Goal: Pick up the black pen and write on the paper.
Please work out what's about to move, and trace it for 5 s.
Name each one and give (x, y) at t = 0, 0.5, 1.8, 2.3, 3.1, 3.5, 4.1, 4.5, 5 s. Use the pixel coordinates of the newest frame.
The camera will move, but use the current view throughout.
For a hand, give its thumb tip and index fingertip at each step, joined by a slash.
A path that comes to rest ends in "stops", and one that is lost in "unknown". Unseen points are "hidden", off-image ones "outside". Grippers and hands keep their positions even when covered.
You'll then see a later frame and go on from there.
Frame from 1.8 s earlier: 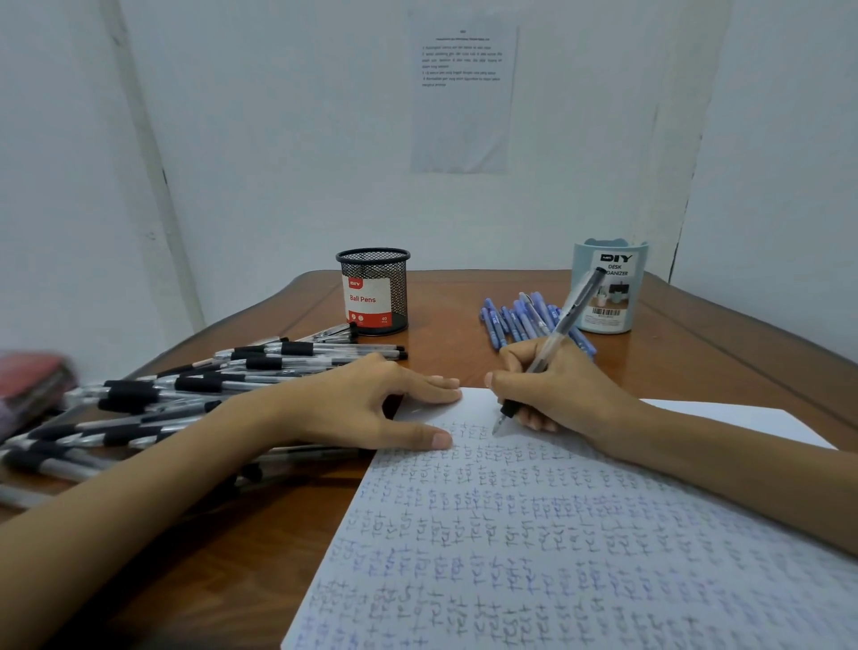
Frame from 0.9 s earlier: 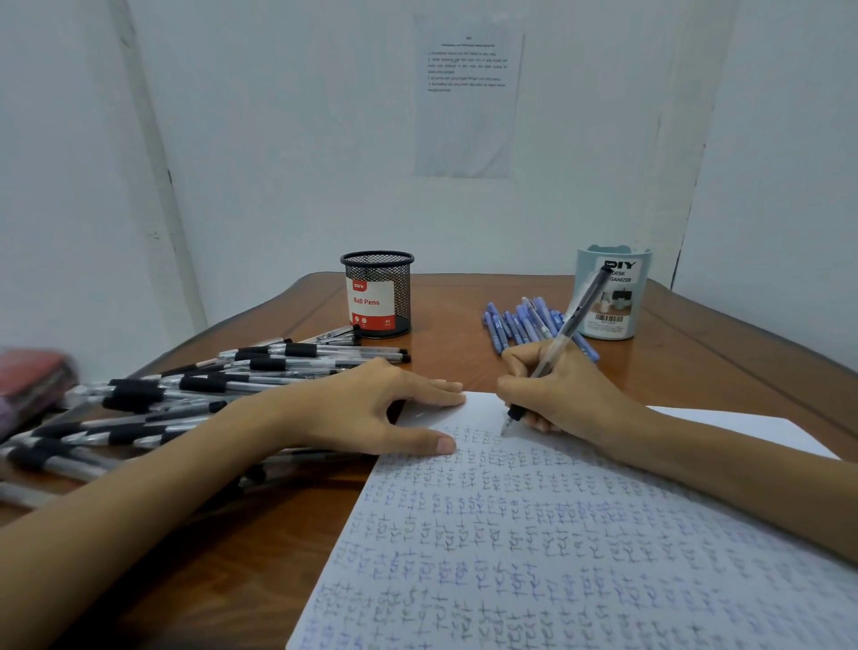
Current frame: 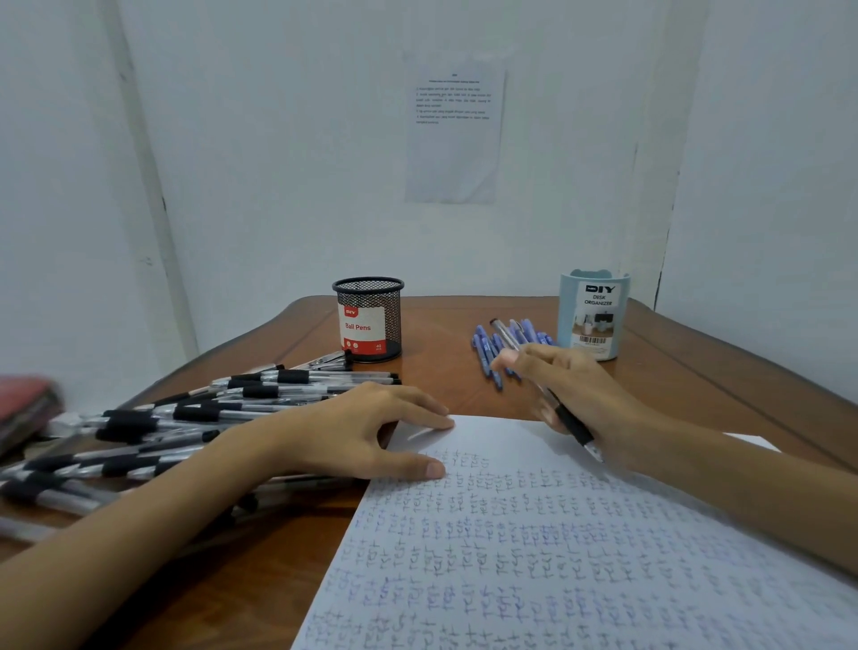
black grip pen: (547, 390) (560, 389) (715, 390) stops
black grip pen: hidden hidden (338, 374) (371, 353) (562, 361) (546, 393) (563, 368) (558, 373) (538, 370)
white paper sheet with handwriting: (576, 550) (576, 550) (576, 550) (576, 550) (580, 567) (601, 550) (590, 554) stops
left hand: (445, 464)/(465, 420) (445, 463)/(467, 419) (327, 370)/(340, 354) (332, 366)/(348, 346) (445, 470)/(476, 428) (454, 466)/(449, 431) (461, 474)/(471, 423) (456, 472)/(472, 406) (456, 471)/(476, 410)
right hand: (501, 348)/(488, 374) (503, 370)/(512, 391) (374, 368)/(362, 356) (413, 350)/(405, 345) (554, 321)/(559, 293) (514, 358)/(506, 323) (521, 359)/(545, 360) (477, 388)/(517, 410) (469, 400)/(518, 417)

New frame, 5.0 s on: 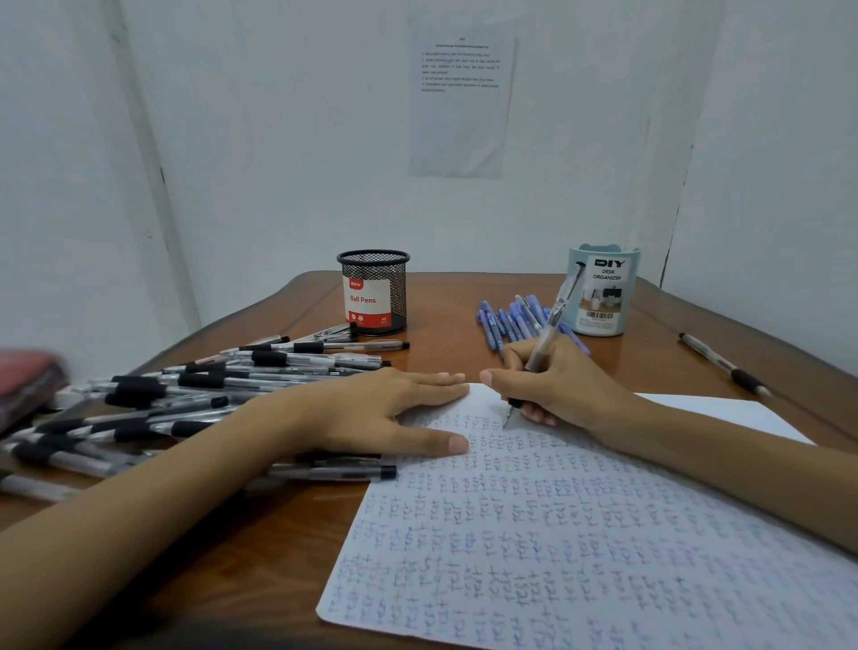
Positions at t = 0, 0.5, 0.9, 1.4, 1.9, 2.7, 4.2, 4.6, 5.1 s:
black grip pen: (547, 340) (546, 337) (549, 338) (551, 334) (555, 328) (578, 333) (708, 371) stops
black grip pen: (319, 470) (319, 470) (319, 470) (319, 470) (319, 470) (319, 470) (305, 468) (342, 406) (502, 341)
white paper sheet with handwriting: (594, 517) (594, 517) (594, 517) (594, 517) (594, 517) (594, 517) (594, 517) (594, 517) (609, 507)
left hand: (464, 438)/(482, 381) (467, 437)/(481, 379) (463, 438)/(485, 380) (468, 442)/(484, 380) (464, 438)/(484, 379) (463, 438)/(485, 378) (287, 408)/(315, 384) (285, 382)/(311, 351) (401, 484)/(441, 433)
right hand: (476, 371)/(526, 387) (489, 375)/(530, 381) (480, 366)/(522, 386) (490, 368)/(532, 381) (485, 357)/(524, 380) (553, 296)/(529, 307) (329, 471)/(331, 452) (381, 385)/(384, 384) (522, 305)/(507, 314)

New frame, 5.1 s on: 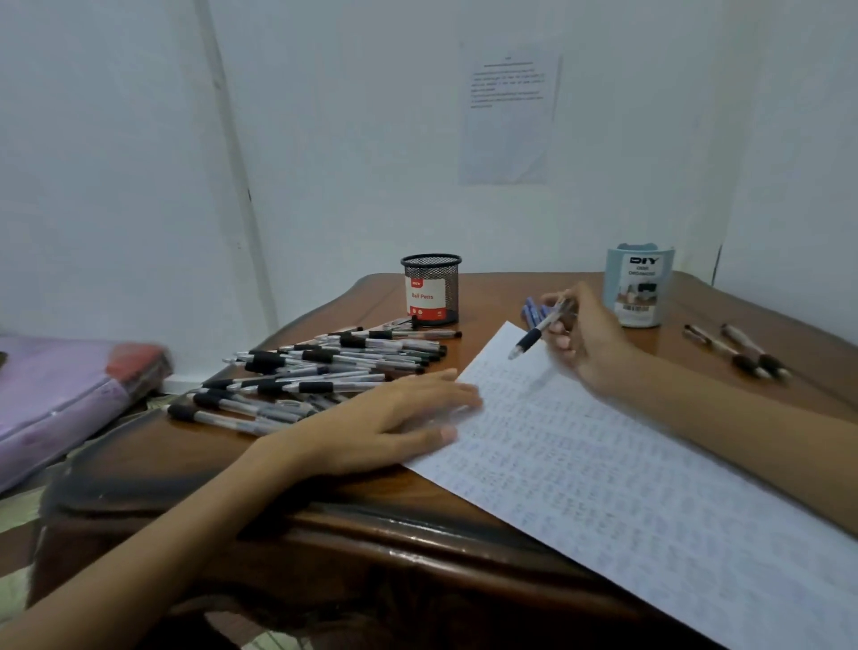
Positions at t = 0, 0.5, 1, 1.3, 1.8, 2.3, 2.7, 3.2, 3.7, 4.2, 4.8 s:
black grip pen: (542, 328) (577, 365) (569, 334) (547, 359) (573, 347) (587, 332) (566, 326) stops
white paper sheet with handwriting: (630, 462) (657, 469) (654, 436) (633, 431) (599, 435) (597, 428) (614, 447) stops
left hand: (460, 426)/(490, 395) (489, 445)/(503, 410) (500, 431)/(504, 389) (501, 422)/(500, 389) (512, 427)/(495, 388) (510, 428)/(497, 388) (508, 432)/(499, 388) (507, 429)/(502, 388) (506, 417)/(495, 387) (496, 414)/(501, 381) (495, 414)/(500, 380)
right hand: (559, 298)/(545, 305) (536, 330)/(549, 346) (522, 316)/(533, 325) (528, 321)/(520, 340) (547, 321)/(563, 337) (545, 317)/(569, 325) (513, 312)/(514, 350) (499, 336)/(535, 359) (521, 340)/(540, 357) (517, 348)/(537, 361) (525, 346)/(538, 360)

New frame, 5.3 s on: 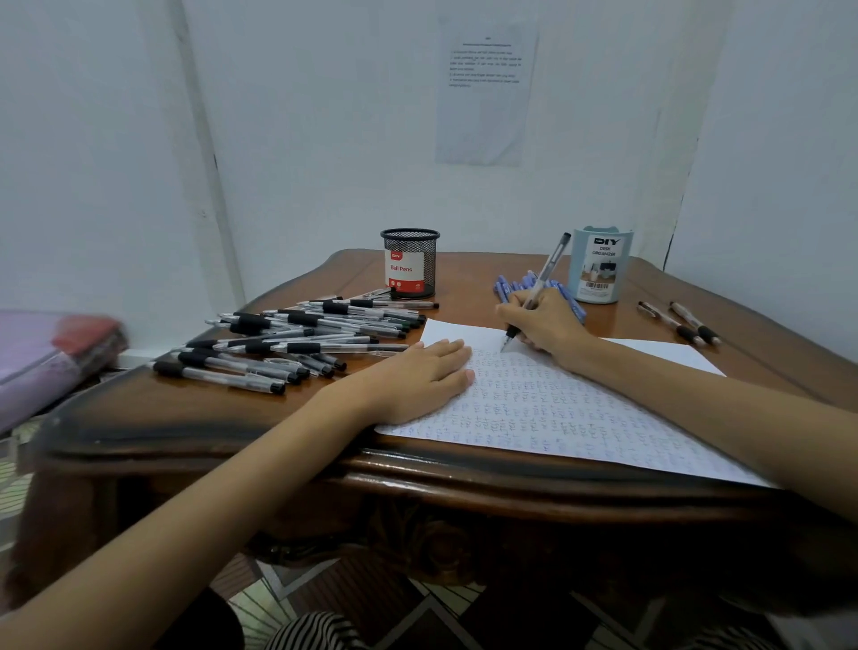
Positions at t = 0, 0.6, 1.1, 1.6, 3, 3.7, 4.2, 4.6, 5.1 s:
black grip pen: (538, 288) (533, 279) (535, 323) (626, 285) hidden hidden hidden (660, 319) (660, 319)
black grip pen: (393, 303) (393, 303) (393, 303) (393, 303) (476, 256) (537, 298) (561, 275) (555, 290) (551, 296)
right hand: (502, 314)/(521, 320) (503, 266)/(518, 302) (505, 302)/(515, 315) (606, 282)/(613, 282) (512, 230)/(508, 245) (528, 266)/(527, 268) (559, 252)/(518, 270) (506, 279)/(514, 321) (491, 318)/(526, 329)

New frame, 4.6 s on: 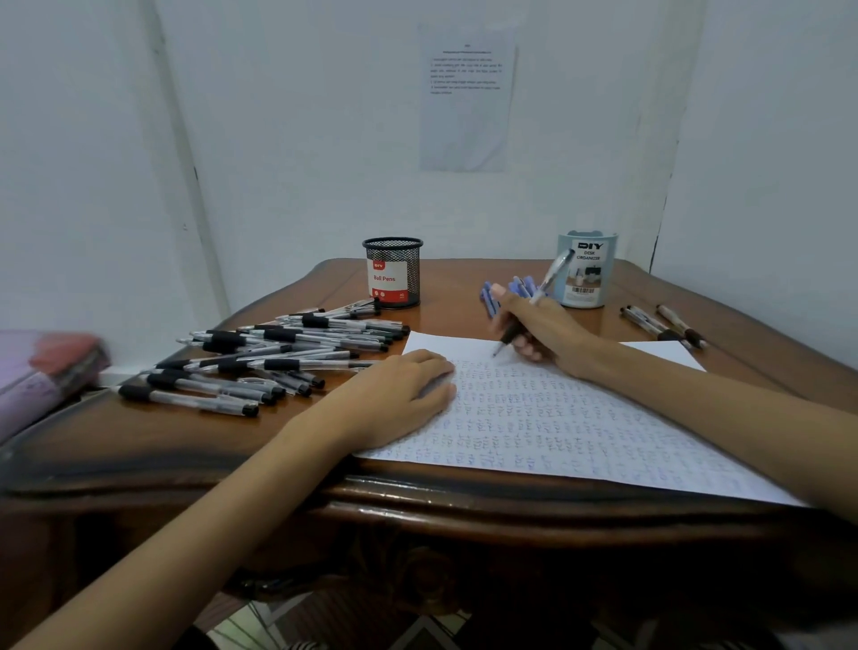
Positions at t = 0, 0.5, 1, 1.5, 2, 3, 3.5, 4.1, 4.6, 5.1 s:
black grip pen: (535, 300) (532, 306) (537, 301) (535, 299) (536, 299) (544, 295) (579, 308) (617, 322) stops
black grip pen: hidden hidden hidden hidden hidden hidden hidden (354, 323) (371, 313) (551, 314)
right hand: (489, 287)/(498, 331) (475, 327)/(511, 338) (484, 324)/(511, 336) (490, 328)/(512, 336) (491, 326)/(513, 336) (523, 287)/(527, 302) (608, 307)/(625, 307) (399, 323)/(392, 319) (416, 311)/(412, 309) (557, 272)/(548, 291)

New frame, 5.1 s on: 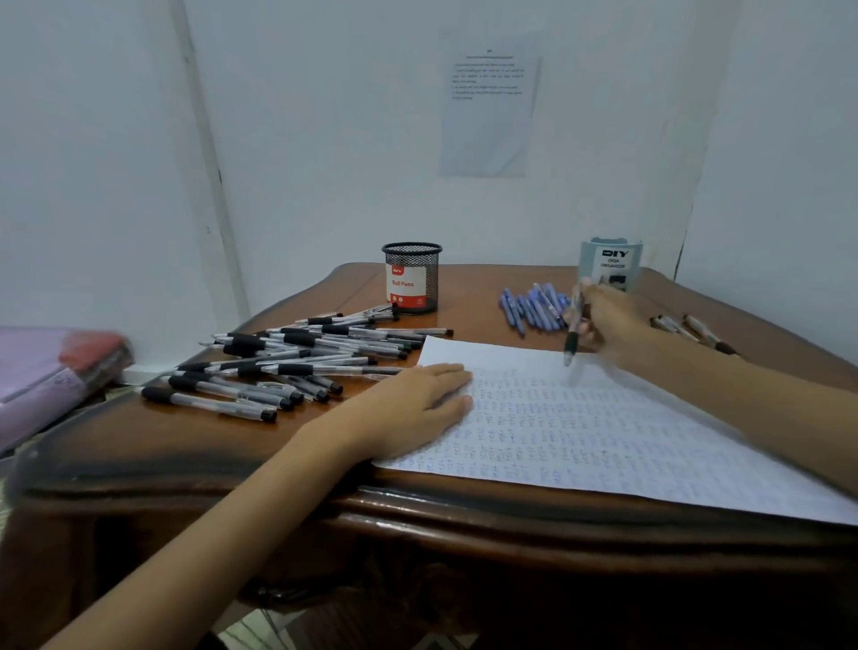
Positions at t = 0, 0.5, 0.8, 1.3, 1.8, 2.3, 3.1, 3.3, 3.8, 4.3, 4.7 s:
black grip pen: (574, 323) (554, 341) (565, 321) (576, 305) (573, 311) (570, 310) (573, 307) (571, 311) (572, 300) (558, 324) (622, 304)
right hand: (580, 281)/(572, 300) (547, 303)/(542, 294) (532, 303)/(537, 295) (547, 300)/(579, 294) (508, 326)/(546, 339) (526, 337)/(556, 337) (528, 335)/(554, 336) (524, 332)/(549, 340) (522, 286)/(548, 325) (533, 293)/(531, 317) (592, 281)/(603, 290)

